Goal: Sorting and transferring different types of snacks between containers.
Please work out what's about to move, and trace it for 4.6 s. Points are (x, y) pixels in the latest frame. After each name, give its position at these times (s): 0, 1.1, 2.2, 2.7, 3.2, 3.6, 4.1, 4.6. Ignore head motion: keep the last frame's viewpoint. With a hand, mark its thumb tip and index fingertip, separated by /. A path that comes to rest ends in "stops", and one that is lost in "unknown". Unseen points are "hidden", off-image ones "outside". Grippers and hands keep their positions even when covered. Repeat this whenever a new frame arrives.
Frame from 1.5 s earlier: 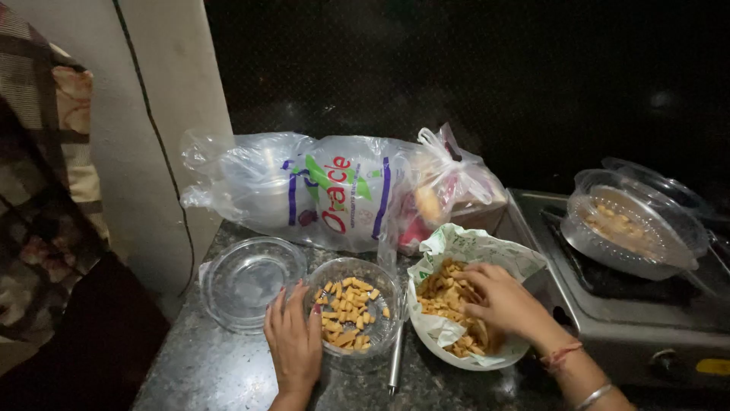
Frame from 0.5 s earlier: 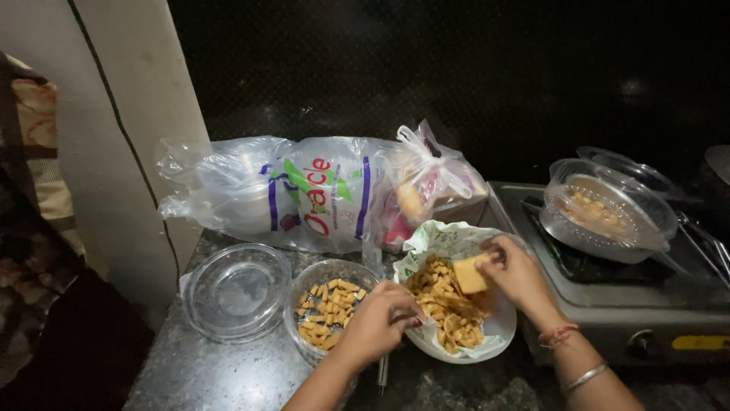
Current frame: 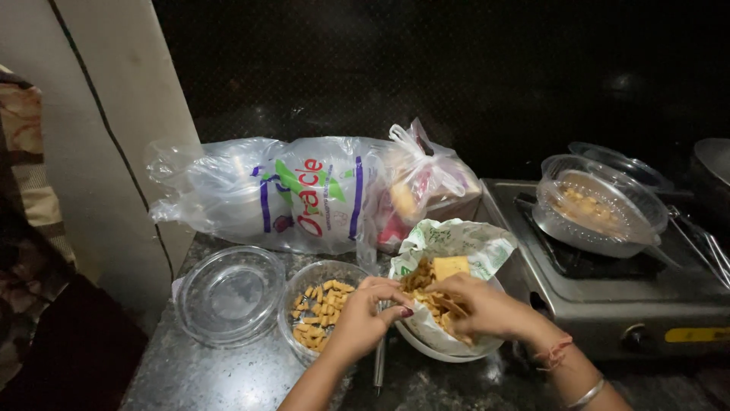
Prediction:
white paper liner with green print: (454, 276) (454, 282) (452, 286) (440, 289) stops
handful of small fried snacks: hidden hidden (418, 306) (415, 259) (330, 297) (325, 317) (325, 317) hidden
left hand: (405, 315)/(410, 303) (398, 331)/(396, 322) (400, 329)/(401, 320) (356, 279)/(363, 267) (323, 298)/(334, 301) (311, 310)/(313, 296) (299, 297)/(302, 281) (346, 323)/(337, 314)
right hand: (453, 330)/(425, 289) (430, 343)/(405, 308) (427, 325)/(405, 304) (414, 273)/(399, 253) (326, 297)/(323, 291) (343, 293)/(336, 282) (338, 317)/(330, 304) (373, 256)/(374, 250)

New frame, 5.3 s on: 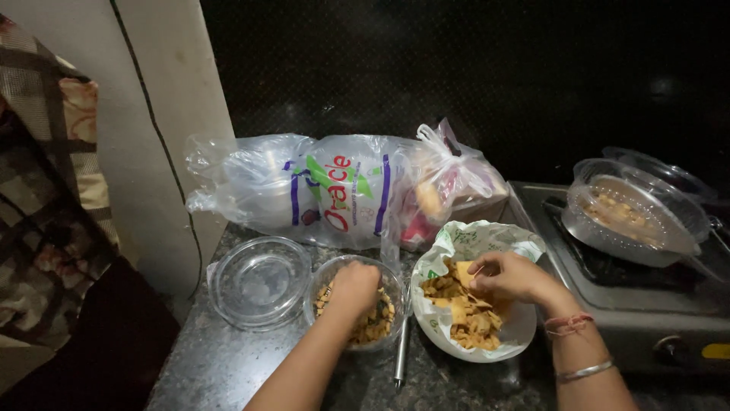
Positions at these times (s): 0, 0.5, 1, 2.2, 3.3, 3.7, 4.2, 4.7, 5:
white paper liner with green print: (477, 277) (477, 277) (477, 277) (493, 271) (479, 271) stops
left hand: (371, 286)/(370, 281) (369, 282)/(368, 282) (365, 283)/(365, 276) (437, 280)/(436, 271) (429, 283)/(414, 258) (421, 275)/(405, 258) (424, 274)/(404, 260) (419, 275)/(402, 259) (418, 274)/(399, 258)
right hand: (476, 286)/(474, 275) (463, 320)/(460, 290) (461, 328)/(454, 297) (464, 343)/(440, 301) (473, 350)/(437, 299) (466, 340)/(443, 303) (466, 348)/(443, 312) (460, 348)/(439, 315) (460, 348)/(436, 314)

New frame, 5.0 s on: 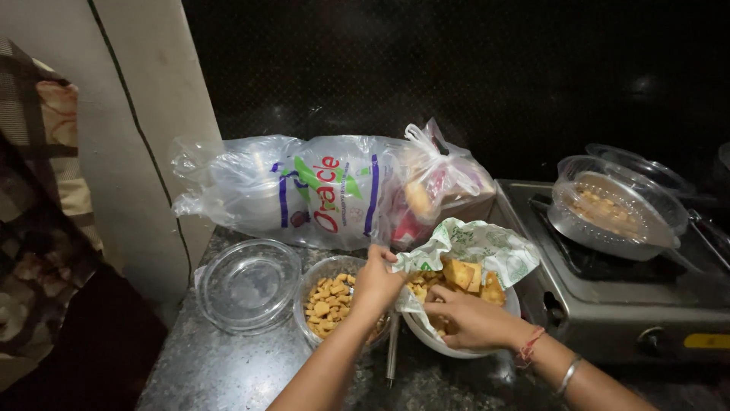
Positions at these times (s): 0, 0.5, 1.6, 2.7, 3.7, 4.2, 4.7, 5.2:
left hand: (405, 272)/(387, 257) (361, 258)/(353, 250) (314, 252)/(326, 252) (369, 254)/(363, 250) (426, 265)/(427, 272) (417, 262)/(417, 267) (398, 272)/(387, 277) (392, 270)/(376, 274)
right hand: (447, 344)/(423, 311) (441, 302)/(430, 291) (432, 285)/(427, 275) (442, 339)/(427, 314) (455, 333)/(439, 300) (443, 321)/(433, 300) (440, 318)/(437, 314) (443, 327)/(434, 311)

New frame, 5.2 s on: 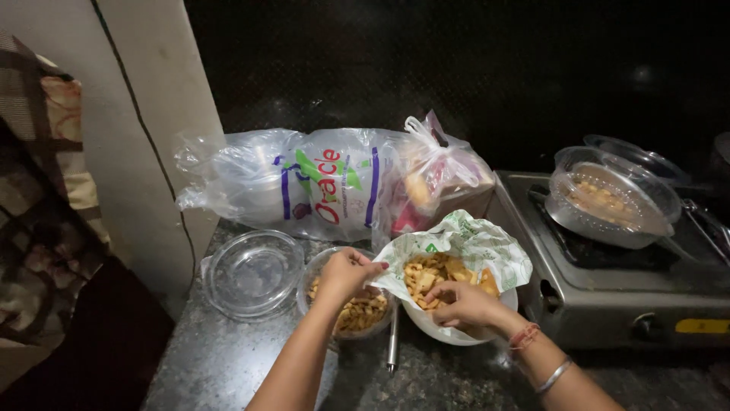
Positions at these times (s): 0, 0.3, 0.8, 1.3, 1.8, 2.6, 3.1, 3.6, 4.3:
white paper liner with green print: (452, 263) (452, 262) (436, 261) stops
handful of small fried snacks: hidden hidden (437, 304) (433, 293) (332, 266) (321, 281) (321, 281) hidden hidden
left hand: (385, 266)/(369, 270) (386, 274)/(375, 277) (339, 262)/(336, 259) (314, 258)/(317, 256) (313, 238)/(330, 257) (308, 235)/(322, 253) (311, 239)/(322, 256) (328, 269)/(330, 266) (297, 275)/(304, 266)
right hand: (436, 321)/(428, 305) (431, 314)/(427, 302) (430, 320)/(421, 303) (428, 280)/(428, 282) (330, 259)/(333, 258) (338, 290)/(326, 270) (335, 279)/(337, 268) (439, 246)/(445, 242) (334, 298)/(330, 278)

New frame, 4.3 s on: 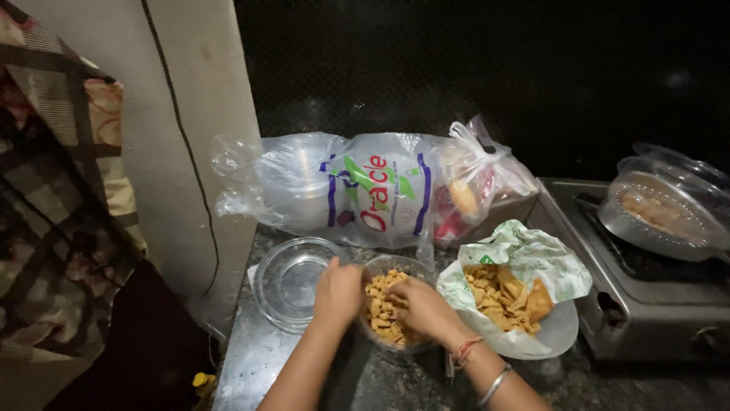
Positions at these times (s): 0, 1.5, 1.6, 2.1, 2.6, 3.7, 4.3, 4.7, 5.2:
white paper liner with green print: (513, 279) (513, 279) (513, 279) (527, 277) (527, 268) (543, 276) (530, 278) (526, 278) (541, 276)
left hand: (360, 289)/(366, 279) (430, 304)/(419, 274) (444, 279)/(427, 268) (473, 292)/(453, 272) (463, 282)/(440, 260) (486, 270)/(472, 255) (462, 268)/(449, 260) (452, 268)/(444, 261) (469, 261)/(440, 246)
right hand: (398, 312)/(391, 292) (540, 265)/(533, 255) (541, 288)/(532, 270) (513, 305)/(512, 280) (496, 314)/(488, 275) (490, 308)/(482, 269) (493, 312)/(477, 275) (487, 301)/(480, 282) (490, 257)/(489, 272)

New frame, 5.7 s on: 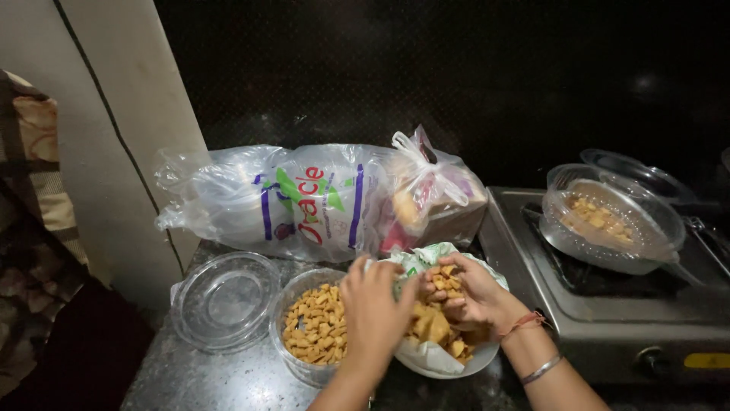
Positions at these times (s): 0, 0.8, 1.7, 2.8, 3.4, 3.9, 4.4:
white paper liner with green print: (438, 297) (438, 297) (442, 299) (443, 296) (434, 300) (436, 294) (448, 309)
handful of small fried snacks: (445, 282) (330, 300) hidden hidden hidden hidden hidden
handful of small fried snacks: hidden hidden hidden hidden hidden (456, 297) (439, 278)
flat golden cracker piece: hidden hidden hidden hidden hidden (438, 282) (416, 250)
left hand: (415, 280)/(399, 270) (278, 281)/(309, 279) (387, 276)/(372, 269) (396, 270)/(397, 264) (380, 270)/(381, 261) (380, 266)/(379, 254) (416, 258)/(403, 256)
right hand: (442, 260)/(433, 277) (320, 283)/(327, 291) (454, 295)/(451, 287) (428, 313)/(433, 315) (429, 319)/(433, 324) (446, 293)/(440, 293) (423, 266)/(416, 268)

